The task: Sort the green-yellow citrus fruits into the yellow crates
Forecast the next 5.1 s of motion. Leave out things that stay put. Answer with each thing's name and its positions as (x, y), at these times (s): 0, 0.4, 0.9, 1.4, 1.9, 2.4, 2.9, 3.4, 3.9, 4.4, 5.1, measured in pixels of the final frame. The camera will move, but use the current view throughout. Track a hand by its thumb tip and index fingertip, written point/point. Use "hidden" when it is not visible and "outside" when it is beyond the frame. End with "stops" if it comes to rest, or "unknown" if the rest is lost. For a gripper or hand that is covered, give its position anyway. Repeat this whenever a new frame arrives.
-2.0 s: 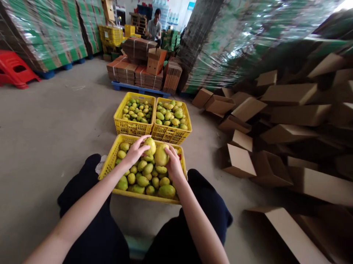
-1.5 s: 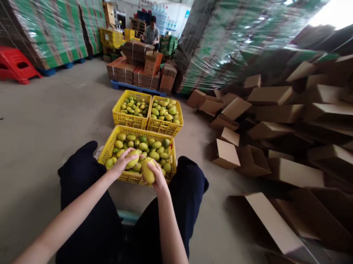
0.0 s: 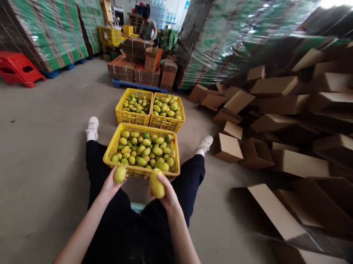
small yellow citrus fruit: (120, 175) (135, 153) (135, 155) (135, 156) (136, 155) (134, 153) (138, 144) (135, 147) (133, 147) (136, 145) (137, 146)
large oblong yellow-green citrus fruit: (157, 183) (154, 153) (149, 156) (148, 157) (150, 158) (151, 155) (156, 149) (151, 148) (155, 151) (155, 150) (154, 148)
left hand: (118, 168)/(124, 165) (134, 147)/(136, 147) (133, 149)/(137, 150) (134, 150)/(138, 150) (136, 150)/(138, 150) (134, 149)/(138, 147) (133, 137)/(139, 140) (130, 140)/(137, 141) (131, 141)/(135, 143) (131, 143)/(137, 141) (141, 151)/(132, 142)
right hand: (157, 173)/(153, 174) (159, 146)/(154, 149) (155, 150)/(148, 152) (152, 150)/(148, 152) (154, 152)/(150, 153) (155, 149)/(150, 150) (161, 144)/(155, 145) (157, 145)/(152, 142) (161, 145)/(153, 145) (161, 144)/(154, 145) (147, 152)/(157, 143)

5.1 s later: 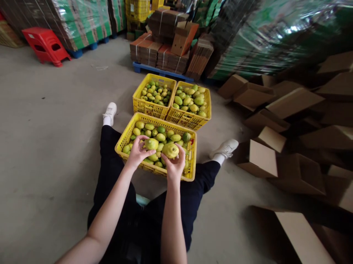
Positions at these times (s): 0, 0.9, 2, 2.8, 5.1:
small yellow citrus fruit: (151, 144) (141, 142) (142, 149) (146, 151) hidden
large oblong yellow-green citrus fruit: (170, 150) (167, 149) (164, 151) (167, 156) (174, 186)
left hand: (155, 152)/(146, 139) (137, 137)/(140, 136) (141, 138)/(145, 141) (142, 140)/(149, 142) (140, 153)/(139, 156)
right hand: (161, 154)/(174, 145) (172, 150)/(171, 143) (171, 151)/(166, 147) (174, 150)/(169, 149) (176, 174)/(168, 182)

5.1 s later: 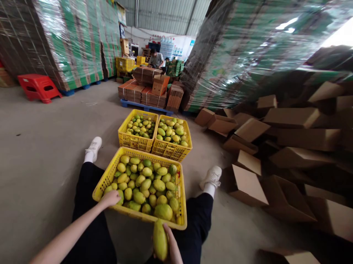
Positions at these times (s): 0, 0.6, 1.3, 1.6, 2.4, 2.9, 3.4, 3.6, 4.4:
large oblong yellow-green citrus fruit: (161, 240) (165, 183) hidden hidden hidden hidden hidden hidden hidden
large round yellow-green citrus fruit: (119, 197) (119, 197) (118, 195) (116, 195) (123, 191) (87, 204) (93, 204) (97, 205) (107, 213)
small yellow citrus fruit: hidden hidden hidden hidden hidden (127, 193) (127, 194) (126, 193) (138, 247)
left hand: (122, 194)/(121, 198) (120, 191)/(121, 194) (119, 191)/(120, 195) (119, 191)/(119, 195) (120, 182)/(130, 184) (86, 194)/(94, 192) (92, 196)/(99, 192) (97, 195)/(105, 191) (107, 197)/(115, 195)
right hand: (161, 221)/(154, 234) (164, 175)/(162, 175) (167, 161)/(168, 159) (157, 188)/(159, 180) (133, 172)/(134, 176) (123, 197)/(126, 191) (125, 197)/(126, 189) (122, 195)/(125, 190) (139, 229)/(134, 231)

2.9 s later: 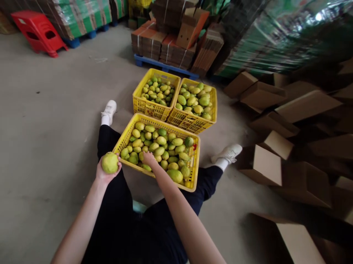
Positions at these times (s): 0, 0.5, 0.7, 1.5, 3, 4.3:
large round yellow-green citrus fruit: (110, 163) (114, 164) (118, 165) (128, 175) (167, 137) (161, 138)
small yellow citrus fruit: (142, 156) (142, 157) (142, 157) (156, 202) (186, 160) (175, 141)
left hand: (108, 154)/(114, 154) (113, 156)/(118, 154) (118, 156)/(124, 155) (127, 161)/(134, 160) (162, 133)/(172, 132) (161, 150)/(162, 133)
right hand: (139, 159)/(141, 155) (141, 159)/(142, 153) (138, 158)/(140, 154) (157, 191)/(152, 190) (191, 144)/(183, 149) (168, 145)/(174, 134)

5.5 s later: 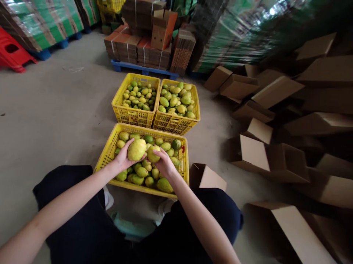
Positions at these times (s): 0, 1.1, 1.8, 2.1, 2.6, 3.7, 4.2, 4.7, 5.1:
large round yellow-green citrus fruit: (137, 150) (142, 154) (147, 178) (158, 176) (162, 151) (164, 146) (165, 146) (158, 153) (158, 154)
small yellow citrus fruit: (154, 154) hidden (137, 155) (143, 157) (148, 145) (147, 142) (149, 142) (143, 150) (139, 148)
left hand: (134, 140)/(143, 142) (142, 142)/(147, 142) (135, 149)/(142, 144) (144, 152)/(145, 148) (149, 141)/(149, 135) (152, 150)/(149, 136) (154, 149)/(151, 133) (144, 139)/(146, 143) (136, 139)/(145, 138)
right hand: (152, 150)/(153, 148) (131, 166)/(147, 143) (132, 185)/(145, 170) (141, 183)/(152, 169) (152, 159)/(158, 145) (158, 150)/(167, 137) (158, 151)/(167, 139) (158, 146)/(156, 147) (162, 145)/(156, 147)

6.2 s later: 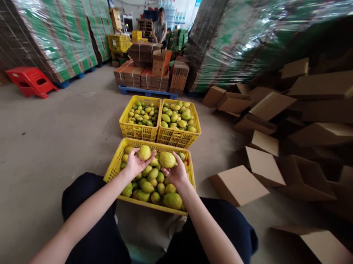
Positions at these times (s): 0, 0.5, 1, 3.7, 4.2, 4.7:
large round yellow-green citrus fruit: (168, 160) (174, 160) (171, 158) (159, 175) (159, 177) hidden
small yellow citrus fruit: (145, 153) (151, 152) (151, 151) (146, 173) (146, 170) (146, 160)
left hand: (141, 148)/(150, 147) (150, 149)/(149, 150) (157, 161)/(149, 145) (147, 162)/(146, 164) (142, 159)/(148, 158) (145, 152)/(149, 151)
right hand: (170, 152)/(164, 156) (178, 150)/(173, 155) (164, 164)/(177, 154) (158, 161)/(159, 164) (163, 165)/(158, 167) unknown

